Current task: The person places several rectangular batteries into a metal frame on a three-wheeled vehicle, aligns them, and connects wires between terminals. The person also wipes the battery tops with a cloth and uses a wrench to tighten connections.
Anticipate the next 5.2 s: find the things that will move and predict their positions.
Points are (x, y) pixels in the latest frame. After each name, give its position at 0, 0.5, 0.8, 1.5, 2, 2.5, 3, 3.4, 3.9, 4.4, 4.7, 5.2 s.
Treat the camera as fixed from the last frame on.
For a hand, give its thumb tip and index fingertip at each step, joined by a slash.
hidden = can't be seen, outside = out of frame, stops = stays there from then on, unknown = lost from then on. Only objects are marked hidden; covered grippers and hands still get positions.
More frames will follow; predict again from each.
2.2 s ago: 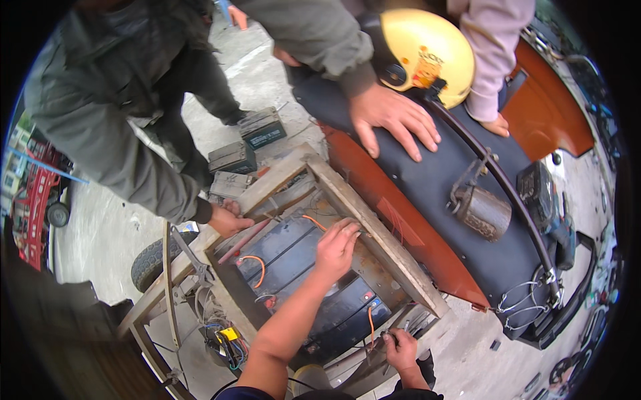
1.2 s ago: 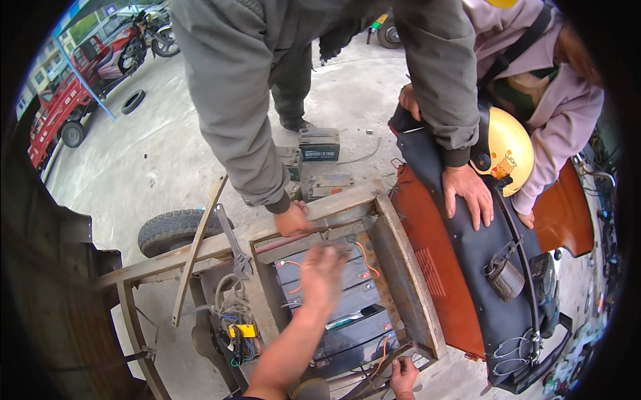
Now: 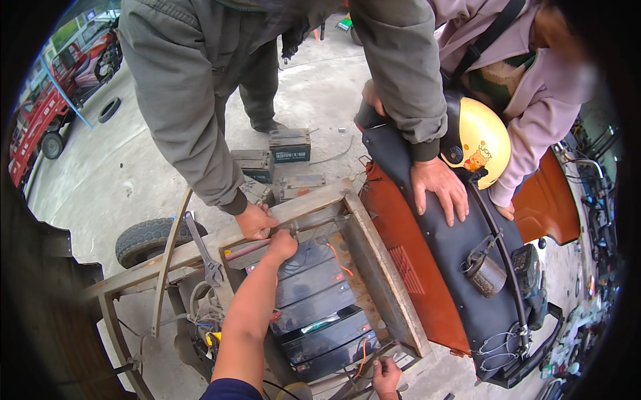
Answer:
L-shaped metal socket wrench: (383, 366) (381, 367) (382, 365) (373, 369) (372, 370) (377, 371) (378, 369) (379, 370) (377, 367) (381, 362) (383, 359) (379, 353)
thin black cable: (292, 234) (292, 236) (287, 229) (363, 178) (361, 183) (363, 183) (366, 186) (371, 189) hidden hidden hidden hidden
left hand: (290, 237)/(292, 234) (294, 239)/(299, 237) (292, 234)/(296, 230) (370, 183)/(369, 179) (368, 180)/(368, 179) (369, 181)/(369, 187) (374, 184)/(374, 188) (374, 193)/(369, 188) (376, 317)/(380, 315) (379, 319)/(379, 319) (382, 314)/(383, 316) (362, 325)/(366, 326)
right hand: (374, 362)/(377, 362) (372, 363)/(377, 362) (372, 362)/(377, 361) (365, 364)/(369, 364) (366, 364)/(369, 365) (368, 366)/(372, 365) (370, 365)/(374, 363) (370, 365)/(374, 363) (371, 363)/(374, 361) (367, 362)/(371, 361) (368, 360)/(371, 358) (368, 351)/(371, 349)

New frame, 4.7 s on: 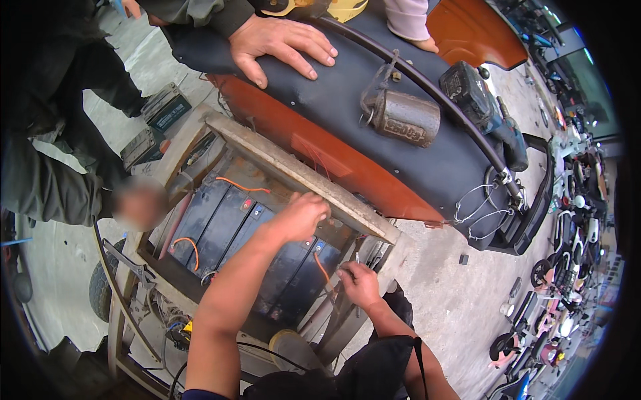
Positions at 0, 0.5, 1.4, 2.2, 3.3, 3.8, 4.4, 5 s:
L-shaped metal socket wrench: (355, 264) (347, 258) (351, 262) (350, 258) stops
left hand: (320, 217)/(324, 218) (307, 240)/(313, 238) (335, 218)/(355, 211) (330, 249)/(337, 247) (328, 260)/(328, 258) (325, 262)/(325, 260) (324, 263)/(325, 260) (263, 249)/(265, 242)
right hand: (338, 272)/(341, 268) (332, 262)/(335, 258) (345, 264)/(347, 262) (338, 264)/(341, 259) (334, 264)/(337, 258) (329, 268)/(331, 263) (329, 268)/(331, 265) (336, 259)/(339, 256)

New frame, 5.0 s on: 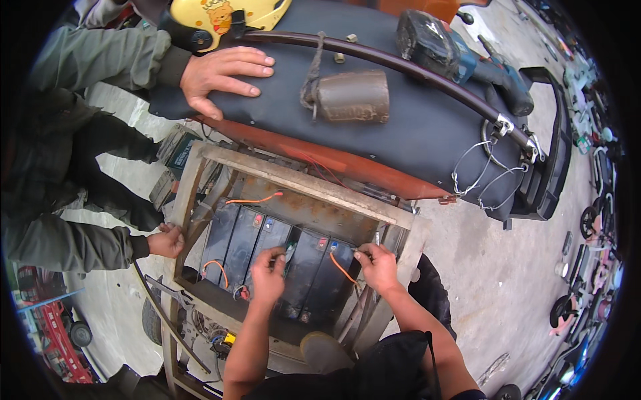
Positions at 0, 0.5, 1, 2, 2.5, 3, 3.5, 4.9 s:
L-shaped metal socket wrench: (367, 251) (365, 250) (371, 257) (372, 255) (371, 256) (368, 248) (368, 245) (385, 261)
left hand: (283, 257)/(284, 251) (335, 268)/(335, 261) (339, 244)/(339, 229) (275, 202)/(266, 196) (289, 217)/(287, 198) (323, 243)/(322, 237) (335, 250)/(332, 248) (343, 260)/(337, 248)
right hand: (356, 255)/(360, 251) (360, 253)/(364, 250) (367, 260)/(370, 258) (372, 258)/(377, 257) (366, 259)/(369, 257) (359, 251)/(362, 248) (359, 250)/(362, 247) (348, 250)/(348, 227)

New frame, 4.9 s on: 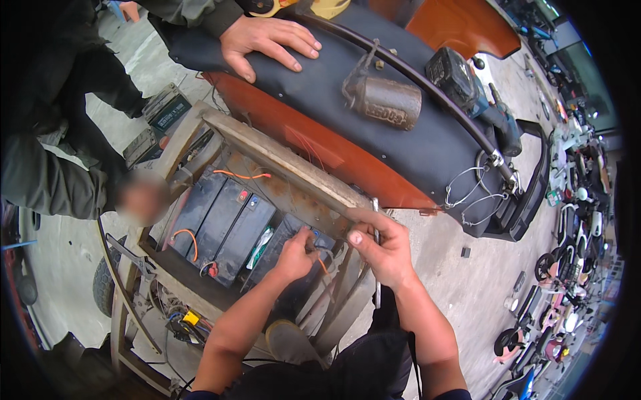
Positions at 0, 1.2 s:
L-shaped metal socket wrench: (378, 252) (348, 253)
right hand: (347, 237)/(346, 215) (346, 228)/(365, 183)

